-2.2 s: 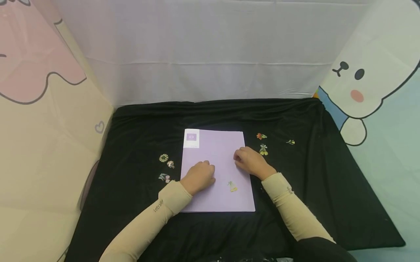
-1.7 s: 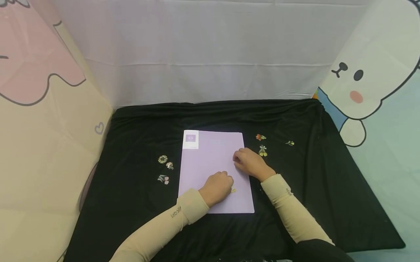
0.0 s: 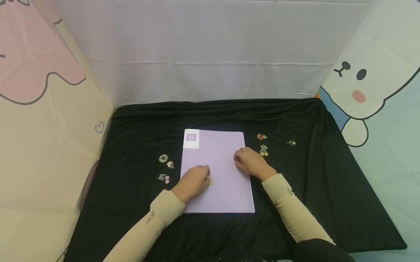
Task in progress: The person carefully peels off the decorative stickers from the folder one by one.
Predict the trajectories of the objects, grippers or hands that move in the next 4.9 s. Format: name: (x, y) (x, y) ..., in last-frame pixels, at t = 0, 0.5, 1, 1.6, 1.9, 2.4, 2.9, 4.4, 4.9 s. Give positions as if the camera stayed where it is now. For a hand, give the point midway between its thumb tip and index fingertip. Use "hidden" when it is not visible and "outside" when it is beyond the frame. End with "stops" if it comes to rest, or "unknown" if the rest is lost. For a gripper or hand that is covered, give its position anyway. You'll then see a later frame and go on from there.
purple folder: (216, 170) (216, 170) (216, 170) (216, 170) (216, 170) (216, 170) (215, 170) (223, 161) (229, 162)
yellow flower sticker with green stem: (210, 181) (162, 171) (157, 173) stops
left hand: (206, 176) (160, 170) (149, 170) (151, 169) (160, 169) (180, 173) (183, 174) (205, 156) (214, 155)
right hand: (235, 161) (235, 161) (235, 161) (235, 162) (236, 162) (236, 162) (235, 162) (217, 125) (210, 125)

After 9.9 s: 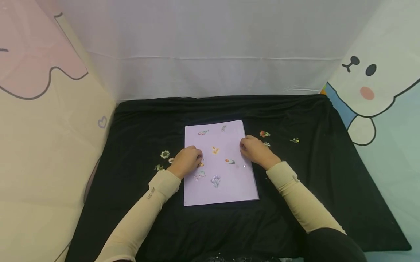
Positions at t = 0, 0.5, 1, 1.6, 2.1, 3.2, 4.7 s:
orange-red flower cluster sticker: (201, 164) (201, 164) (201, 164) (199, 162) (199, 162) (170, 144) (171, 144)
left hand: (200, 157) (200, 159) (200, 156) (199, 161) (198, 157) (168, 141) (213, 146)

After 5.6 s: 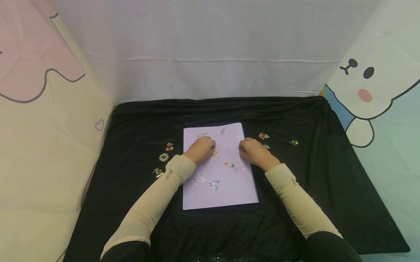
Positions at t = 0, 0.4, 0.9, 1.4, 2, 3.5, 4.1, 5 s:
yellow blossom cluster sticker: (215, 154) (215, 154) (215, 154) (199, 157) (165, 162) stops
left hand: (213, 148) (211, 148) (209, 151) (193, 153) (156, 158) (220, 158) (234, 165) (231, 166)

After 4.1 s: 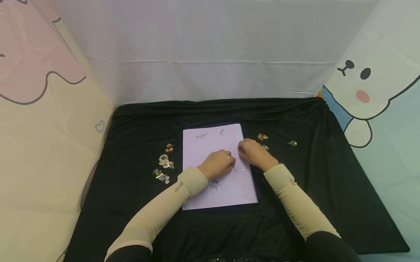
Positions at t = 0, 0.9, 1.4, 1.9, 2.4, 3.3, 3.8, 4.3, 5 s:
orange tulip sticker: hidden hidden (230, 165) (182, 175) (173, 181) stops
pink flower sticker with green leaves: (199, 178) (199, 178) (199, 178) (199, 178) (199, 178) (199, 178) (200, 178) (202, 177) (178, 165)
left hand: (233, 165) (230, 166) (227, 166) (182, 174) (164, 175) (197, 175) (201, 175) (201, 177) (175, 161)

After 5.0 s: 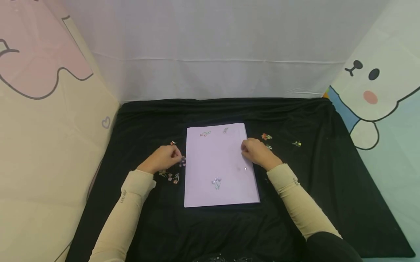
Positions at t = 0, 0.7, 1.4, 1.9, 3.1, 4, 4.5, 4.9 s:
pink flower sticker with green leaves: (182, 162) (152, 158) stops
blue-purple flower sticker: (217, 183) (217, 183) (217, 183) (217, 183) (217, 183) (217, 185) (160, 174) (155, 176)
left hand: (179, 158) (144, 153) (183, 157) (215, 176) (215, 178) (214, 179) (157, 173) (138, 173)

